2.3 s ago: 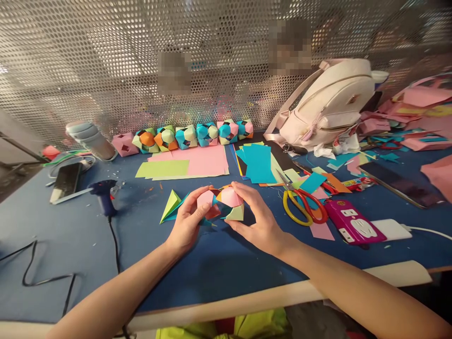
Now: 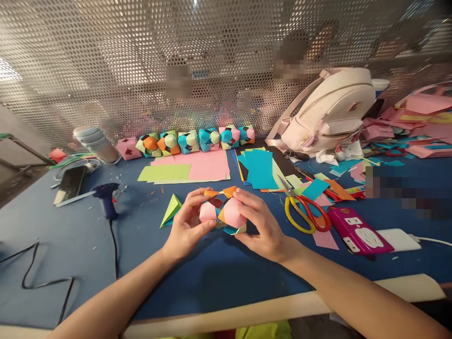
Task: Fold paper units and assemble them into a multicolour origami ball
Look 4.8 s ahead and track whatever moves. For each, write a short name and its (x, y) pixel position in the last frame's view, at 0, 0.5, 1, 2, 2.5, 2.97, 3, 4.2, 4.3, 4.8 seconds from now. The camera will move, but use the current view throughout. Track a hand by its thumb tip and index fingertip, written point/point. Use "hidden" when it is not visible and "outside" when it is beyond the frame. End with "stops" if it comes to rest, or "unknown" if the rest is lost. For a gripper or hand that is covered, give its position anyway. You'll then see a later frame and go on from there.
multicolour origami ball: (223, 210) (222, 209) (222, 210) (214, 220) (215, 220) (215, 220) (216, 218) (220, 207) stops
left hand: (215, 222)/(211, 198) (212, 217)/(211, 198) (212, 214)/(212, 197) (196, 199)/(211, 202) (202, 198)/(212, 203) (202, 196)/(212, 202) (202, 196)/(212, 201) (215, 205)/(209, 189) stops
right hand: (237, 224)/(237, 206) (235, 220)/(237, 203) (234, 220)/(236, 203) (224, 237)/(221, 204) (224, 236)/(220, 198) (221, 229)/(219, 195) (221, 227)/(220, 194) (231, 209)/(227, 189) (231, 210)/(227, 189) (229, 213)/(225, 191)

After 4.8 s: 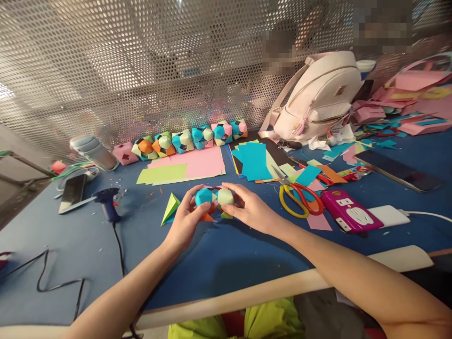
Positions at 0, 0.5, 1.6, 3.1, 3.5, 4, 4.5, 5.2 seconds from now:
left hand: (210, 201)/(205, 187) (213, 203)/(206, 189) (217, 215)/(206, 180) (218, 208)/(213, 189) (211, 199)/(212, 188) (208, 198)/(213, 191) (207, 197)/(212, 190) (204, 196)/(211, 190)
right hand: (223, 206)/(218, 186) (222, 207)/(217, 185) (224, 207)/(224, 180) (226, 213)/(223, 185) (224, 214)/(222, 186) (225, 213)/(222, 187) (222, 216)/(221, 186) (222, 216)/(222, 186)

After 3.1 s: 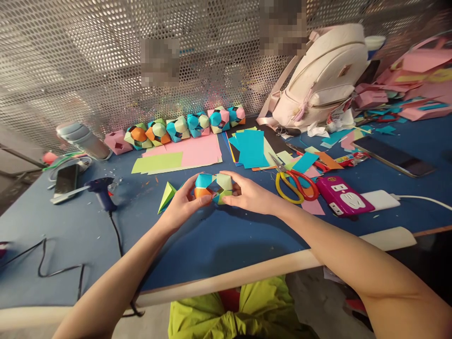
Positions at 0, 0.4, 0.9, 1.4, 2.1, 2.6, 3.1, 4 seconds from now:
left hand: (213, 195)/(209, 177) (206, 186)/(207, 176) (203, 185)/(209, 178) (202, 184)/(208, 178) (199, 183)/(207, 178) (198, 183)/(208, 180) (195, 181)/(204, 178) (192, 181)/(198, 176)
right hand: (221, 200)/(219, 173) (220, 201)/(218, 173) (220, 200)/(218, 175) (218, 203)/(217, 174) (218, 203)/(217, 173) (217, 204)/(216, 176) (216, 196)/(215, 174) (215, 183)/(211, 186)

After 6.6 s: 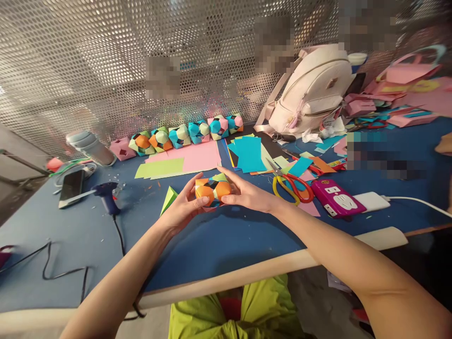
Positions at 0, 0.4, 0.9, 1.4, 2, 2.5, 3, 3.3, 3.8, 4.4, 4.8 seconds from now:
left hand: (210, 197)/(206, 174) (209, 193)/(205, 174) (194, 183)/(199, 176) (193, 186)/(198, 176) (194, 189)/(198, 180) (194, 192)/(198, 180) (195, 192)/(199, 180) (198, 195)/(202, 182) (192, 189)/(198, 172) (205, 194)/(201, 172) (203, 193)/(200, 174)
right hand: (221, 198)/(216, 167) (218, 199)/(214, 169) (214, 202)/(214, 170) (215, 209)/(209, 181) (217, 213)/(208, 184) (217, 215)/(211, 177) (216, 216)/(212, 178) (216, 219)/(210, 182) (218, 206)/(214, 171) (224, 180)/(218, 172) (222, 180)/(215, 177)

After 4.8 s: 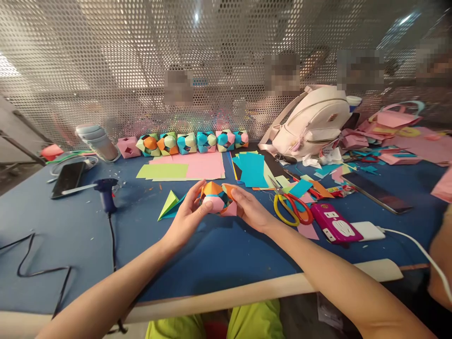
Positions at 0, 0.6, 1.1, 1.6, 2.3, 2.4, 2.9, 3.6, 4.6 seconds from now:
multicolour origami ball: (218, 198) (218, 206) stops
left hand: (210, 201)/(207, 182) (224, 223)/(208, 185) (226, 227)/(211, 187) (217, 216)/(216, 194) (205, 207)/(212, 198) (205, 207)/(211, 198) (201, 206)/(209, 198) (200, 203)/(207, 195) (205, 209)/(210, 196)
right hand: (231, 190)/(221, 187) (230, 192)/(217, 187) (233, 194)/(226, 180) (224, 216)/(218, 196) (226, 217)/(218, 200) (227, 216)/(218, 199) (227, 216)/(221, 201) (230, 215)/(218, 203) (228, 216)/(215, 196)

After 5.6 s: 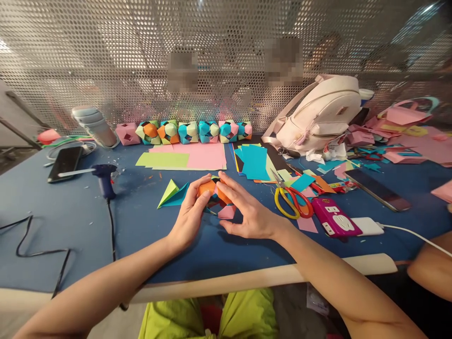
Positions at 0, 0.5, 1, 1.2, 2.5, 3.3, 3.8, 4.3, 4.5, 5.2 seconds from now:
left hand: (207, 191)/(210, 179) (214, 206)/(214, 176) (215, 201)/(214, 175) (213, 198)/(213, 174) (207, 183)/(208, 176) (205, 182)/(209, 179) (202, 179)/(209, 183) unknown
right hand: (223, 219)/(216, 184) (225, 211)/(221, 178) (224, 208)/(220, 177) (224, 207)/(219, 176) (224, 195)/(220, 174) (227, 178)/(213, 184) (220, 204)/(223, 169) (224, 190)/(218, 175) (227, 185)/(216, 180) (227, 184)/(221, 176)

